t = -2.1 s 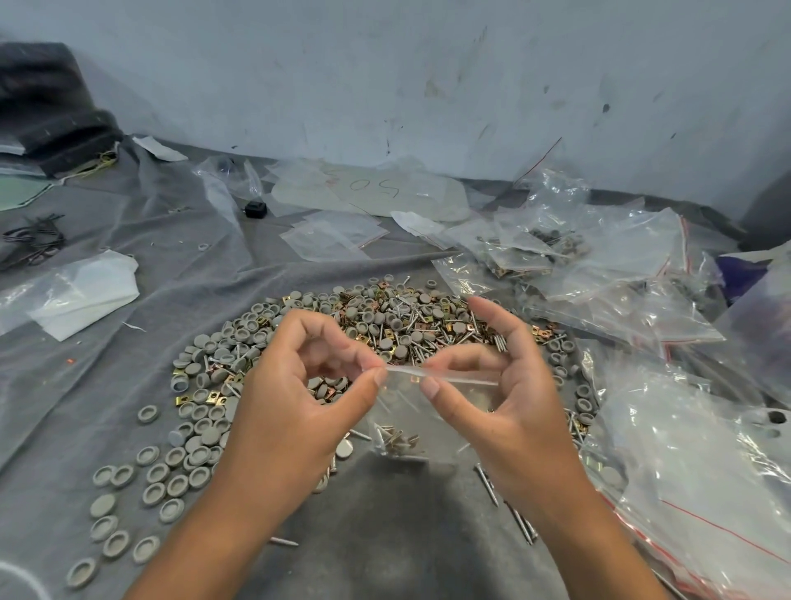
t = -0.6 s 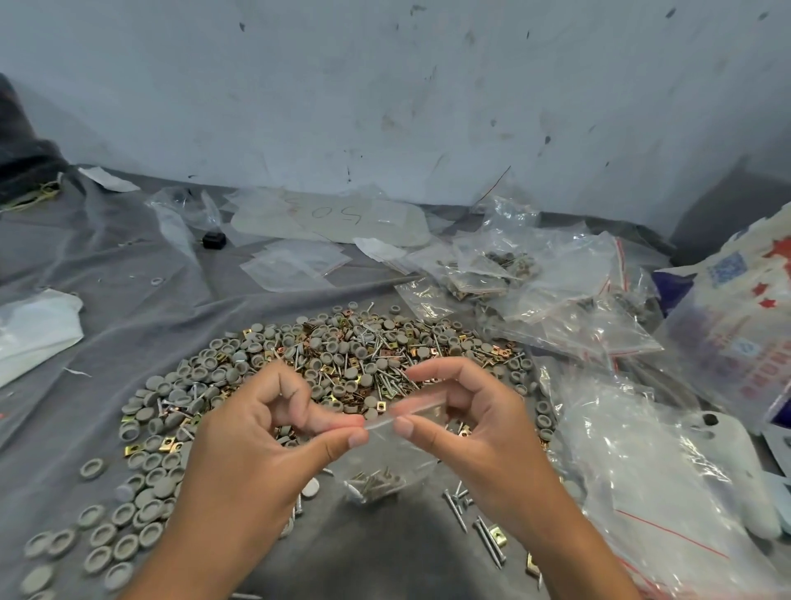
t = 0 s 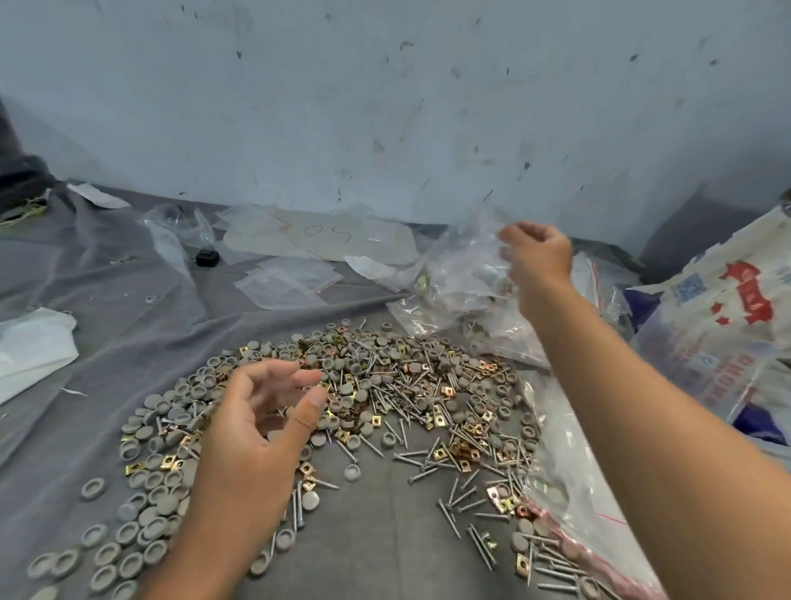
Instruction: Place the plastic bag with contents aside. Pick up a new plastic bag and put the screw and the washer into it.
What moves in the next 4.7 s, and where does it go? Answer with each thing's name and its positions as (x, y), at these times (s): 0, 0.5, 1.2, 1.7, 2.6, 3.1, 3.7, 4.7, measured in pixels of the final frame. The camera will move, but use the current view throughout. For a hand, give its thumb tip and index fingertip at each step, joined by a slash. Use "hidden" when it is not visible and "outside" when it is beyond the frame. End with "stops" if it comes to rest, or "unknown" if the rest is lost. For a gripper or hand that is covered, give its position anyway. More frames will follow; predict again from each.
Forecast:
clear zip bag with hardware: (467, 262) (474, 290) stops
clear zip bag with red seal: hidden hidden (497, 484) (330, 410) (302, 374) (257, 370) (289, 403) (302, 417)
left hand: (325, 396)/(306, 372) (341, 397)/(326, 372) (439, 491)/(421, 411) (292, 392)/(264, 390) (262, 390)/(264, 401) (237, 396)/(242, 393) (281, 420)/(291, 385) (293, 439)/(292, 392)
right hand: (500, 228)/(510, 227) (592, 493)/(603, 458) (487, 446)/(461, 409) (395, 417)/(391, 411) (307, 488)/(321, 466) (310, 510)/(308, 493) (315, 541)/(328, 525) (311, 527)/(307, 522)

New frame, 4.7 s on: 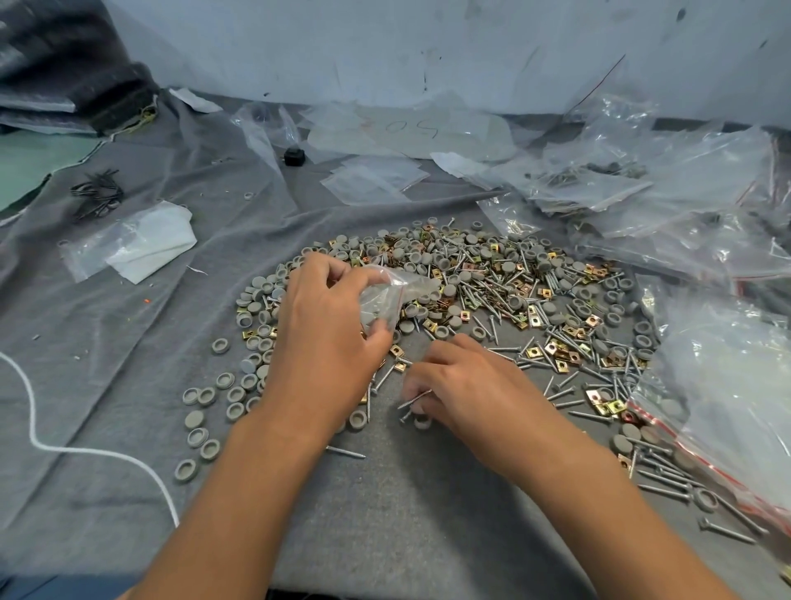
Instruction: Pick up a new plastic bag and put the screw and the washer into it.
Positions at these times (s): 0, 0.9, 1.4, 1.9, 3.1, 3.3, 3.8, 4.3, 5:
clear zip bag with red seal: (393, 296) (427, 333) (422, 322) (404, 296) (396, 292) (411, 307) (366, 256) (390, 277) (427, 324)
silver screw: (415, 400) (438, 309) (425, 325) (392, 315) (375, 309) hidden hidden hidden hidden
silver screw: hidden (429, 415) (429, 415) hidden (427, 303) (405, 314) hidden hidden hidden
silver screw: hidden hidden hidden hidden (431, 338) (431, 338) (431, 338) (440, 353) (455, 318)
left hand: (384, 316)/(383, 270) (444, 352)/(450, 322) (439, 341)/(441, 287) (409, 319)/(414, 264) (397, 320)/(391, 266) (426, 332)/(420, 276) (376, 256)/(349, 220) (390, 285)/(411, 266) (455, 342)/(451, 292)
right hand: (402, 397)/(397, 393) (442, 312)/(443, 299) (443, 329)/(442, 307) (406, 401)/(417, 398) (437, 312)/(436, 302) (427, 312)/(424, 305) (442, 329)/(445, 324) (452, 346)/(454, 356) (455, 329)/(446, 305)

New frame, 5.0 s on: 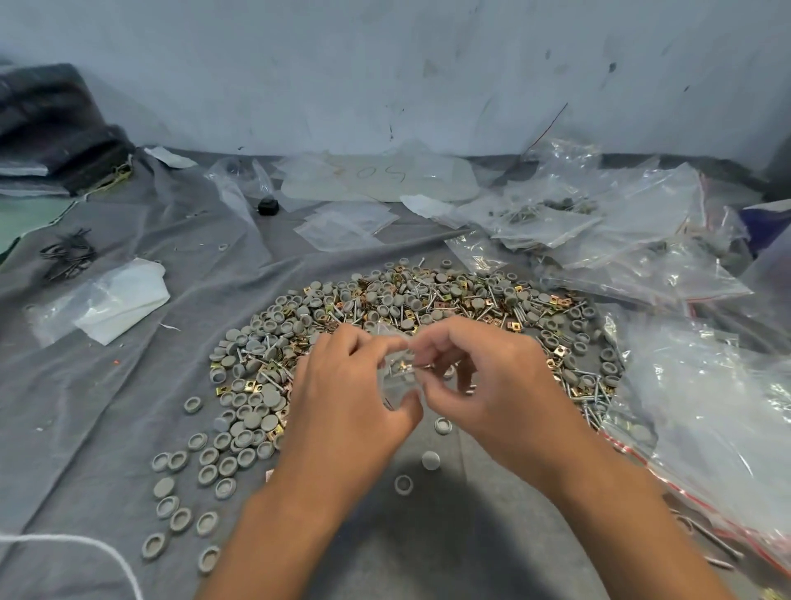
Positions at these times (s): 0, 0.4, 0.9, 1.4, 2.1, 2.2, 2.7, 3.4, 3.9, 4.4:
clear zip bag with red seal: (397, 371) (384, 359) (383, 360) (391, 371) (347, 336) (343, 335) (345, 336) (376, 355) (340, 332) (360, 343)
grey plastic cap washer: (430, 460) (430, 460) (426, 472) (398, 360) hidden hidden hidden hidden hidden hidden
grey plastic ring washer: (403, 485) (403, 485) (403, 485) (403, 485) (405, 422) (405, 415) (406, 382) (375, 354) hidden hidden
grey plastic ring washer: (442, 426) (442, 426) (432, 461) (402, 363) hidden hidden hidden hidden hidden hidden
left hand: (425, 388)/(418, 337) (404, 371)/(402, 325) (403, 374)/(398, 323) (410, 380)/(409, 338) (366, 346)/(352, 296) (361, 346)/(348, 297) (364, 346)/(348, 300) (390, 373)/(386, 321) (363, 347)/(350, 297) (380, 358)/(373, 308)
right hand: (423, 375)/(411, 353) (439, 402)/(430, 385) (425, 478)/(421, 462) (406, 375)/(406, 353) (354, 450)/(361, 399) (360, 431)/(359, 402) (405, 385)/(407, 375) (381, 359)/(386, 337) (427, 366)/(426, 342) (429, 371)/(421, 370)

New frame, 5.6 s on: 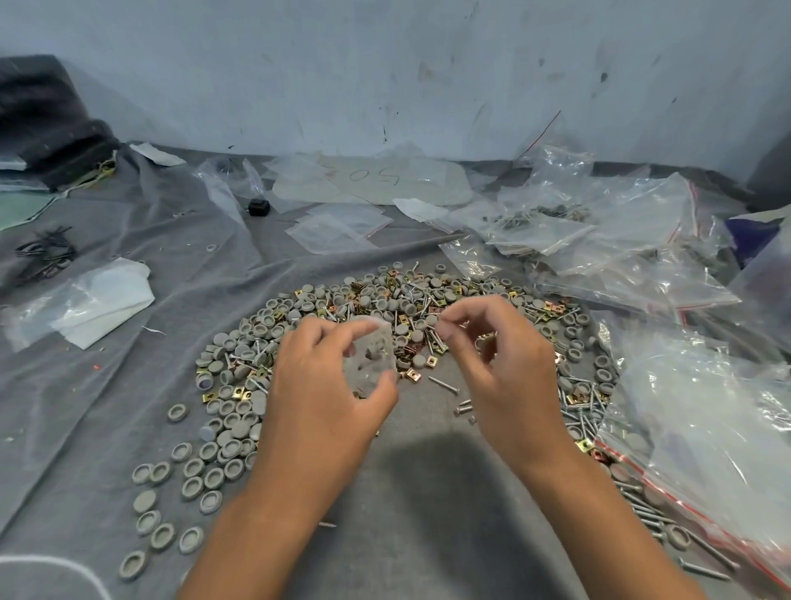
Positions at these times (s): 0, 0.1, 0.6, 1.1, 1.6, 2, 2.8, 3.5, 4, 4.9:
clear zip bag with red seal: (371, 358) (343, 330) (347, 338) (358, 344) (369, 353) (380, 357) (344, 338) (350, 342) (348, 342) (378, 363)
brass square clip nut: hidden hidden (407, 390) (406, 390) (409, 332) hidden hidden hidden hidden hidden
brass square clip nut: hidden hidden hidden hidden hidden hidden hidden (400, 378) (399, 394) (389, 355)
left hand: (392, 368)/(385, 320) (368, 338)/(356, 287) (368, 346)/(358, 295) (379, 352)/(371, 301) (390, 361)/(383, 312) (401, 370)/(399, 318) (366, 346)/(356, 296) (372, 351)/(364, 300) (371, 350)/(362, 300) (403, 376)/(404, 322)
right hand: (436, 326)/(439, 322) (440, 336)/(441, 330) (416, 379)/(409, 372) (408, 391)/(399, 376) (412, 343)/(400, 325) (391, 363)/(403, 332) (390, 387)/(382, 359) (396, 382)/(397, 355) (389, 399)/(396, 389) (390, 355)/(391, 339)

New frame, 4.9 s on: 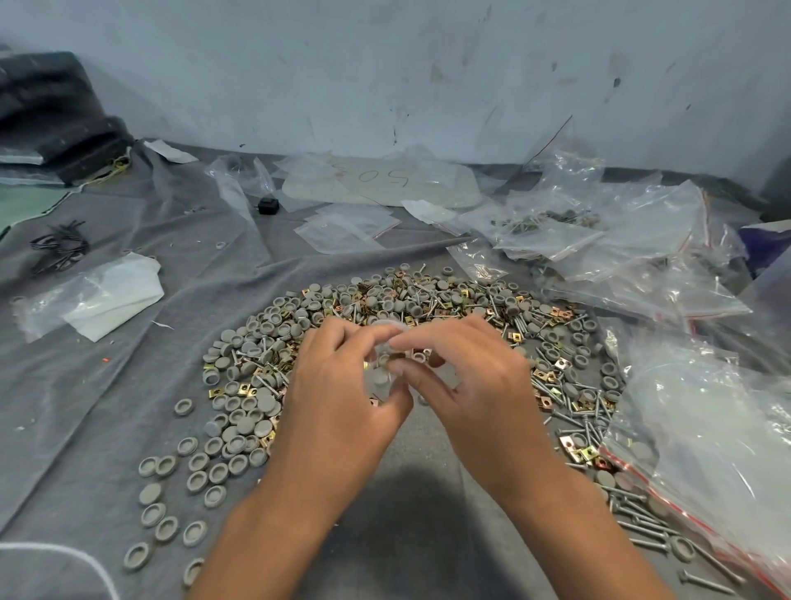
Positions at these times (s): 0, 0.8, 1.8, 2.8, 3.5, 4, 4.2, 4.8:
clear zip bag with red seal: (384, 364) (343, 333) (349, 337) (395, 356) (419, 402) (422, 400) (429, 400) (421, 404)
left hand: (409, 377)/(411, 324) (363, 339)/(358, 293) (369, 343)/(365, 293) (428, 373)/(413, 322) (416, 354)/(390, 309) (406, 359)/(379, 308) (413, 363)/(387, 312) (448, 362)/(412, 317)
right hand: (397, 357)/(398, 340) (372, 420)/(376, 408) (382, 435)/(366, 416) (432, 341)/(427, 331) (463, 338)/(458, 347) (479, 339)/(473, 352) (478, 336)/(472, 349) (457, 346)/(443, 351)

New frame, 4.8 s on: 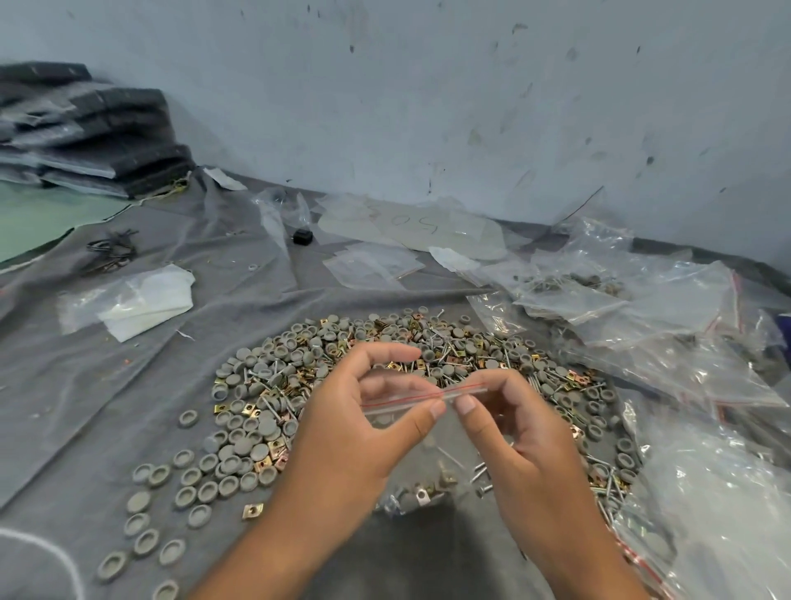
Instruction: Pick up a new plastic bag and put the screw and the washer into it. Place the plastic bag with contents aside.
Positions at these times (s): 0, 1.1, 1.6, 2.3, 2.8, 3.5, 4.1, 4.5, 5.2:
clear zip bag with red seal: (418, 450) (440, 452) (454, 444) (449, 449) (435, 455) (436, 452) (606, 263) stops
left hand: (451, 411)/(421, 360) (442, 416)/(414, 365) (434, 408)/(401, 363) (444, 413)/(403, 375) (455, 434)/(403, 392) (434, 408)/(396, 368) (406, 373)/(394, 354) (415, 385)/(405, 363) (491, 451)/(494, 425)
right hand: (461, 396)/(447, 399) (464, 413)/(454, 412) (483, 408)/(475, 403) (466, 420)/(457, 414) (458, 419)/(453, 418) (456, 417)/(460, 427) (659, 361)/(658, 368) (738, 525)/(733, 508) (579, 330)/(574, 317)

